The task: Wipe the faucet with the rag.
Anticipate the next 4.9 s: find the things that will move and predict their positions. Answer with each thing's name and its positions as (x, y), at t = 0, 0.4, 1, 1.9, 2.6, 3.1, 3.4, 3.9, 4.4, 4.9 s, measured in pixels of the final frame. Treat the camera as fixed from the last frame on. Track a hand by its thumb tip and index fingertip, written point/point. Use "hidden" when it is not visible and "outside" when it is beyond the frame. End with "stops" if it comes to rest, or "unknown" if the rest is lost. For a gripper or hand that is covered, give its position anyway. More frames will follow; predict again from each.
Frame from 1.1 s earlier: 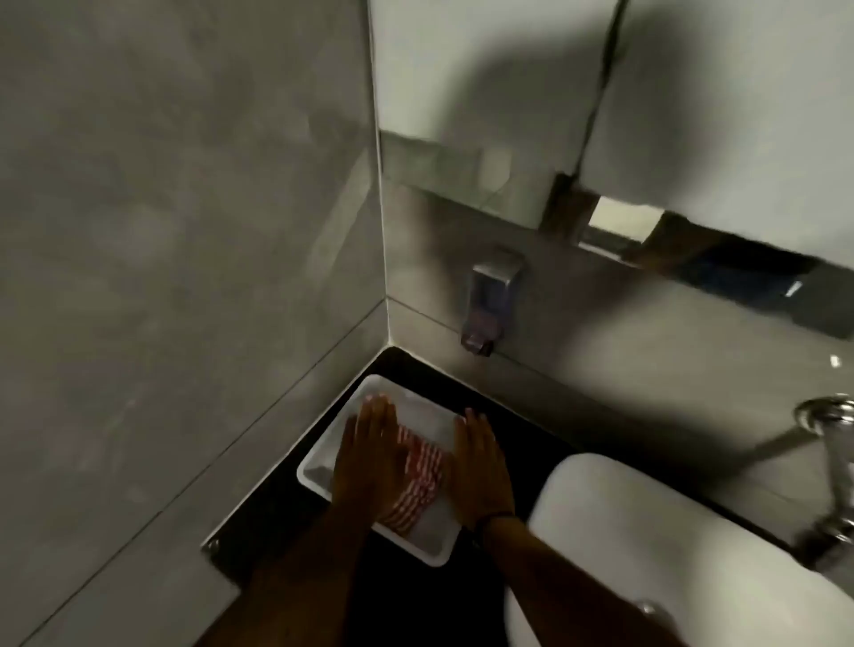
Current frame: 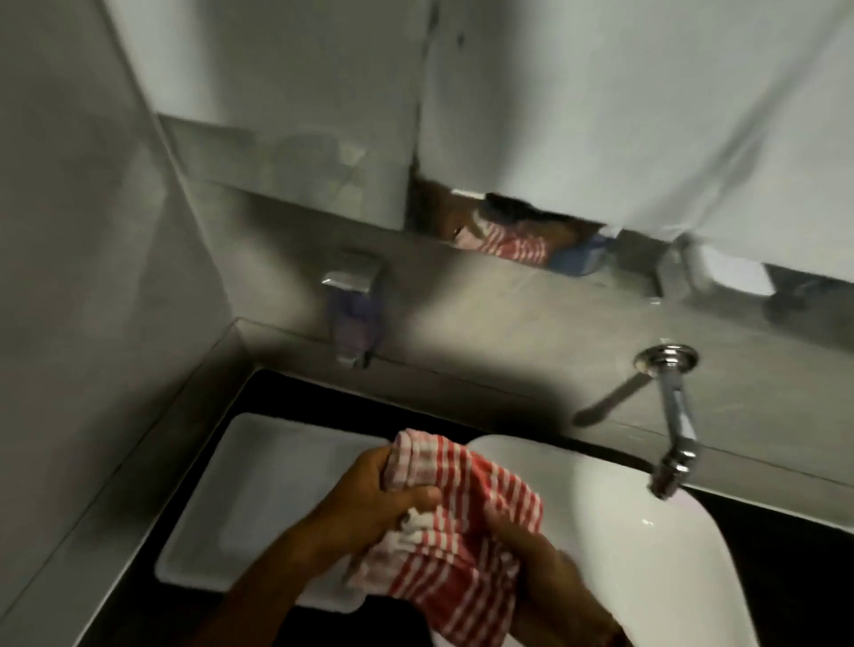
red and white checkered rag: (451, 531) outside (707, 377) (664, 390) (644, 395) (709, 380) (690, 416) (688, 441) (697, 425) (595, 571)
left hand: (440, 490)/(438, 462) (525, 528)/(466, 469) (518, 527)/(473, 484) (511, 516)/(475, 493) (513, 518)/(486, 457) (511, 529)/(475, 484) (509, 535)/(476, 476) (505, 532)/(472, 480) (504, 530)/(472, 482) (495, 502)/(493, 489)

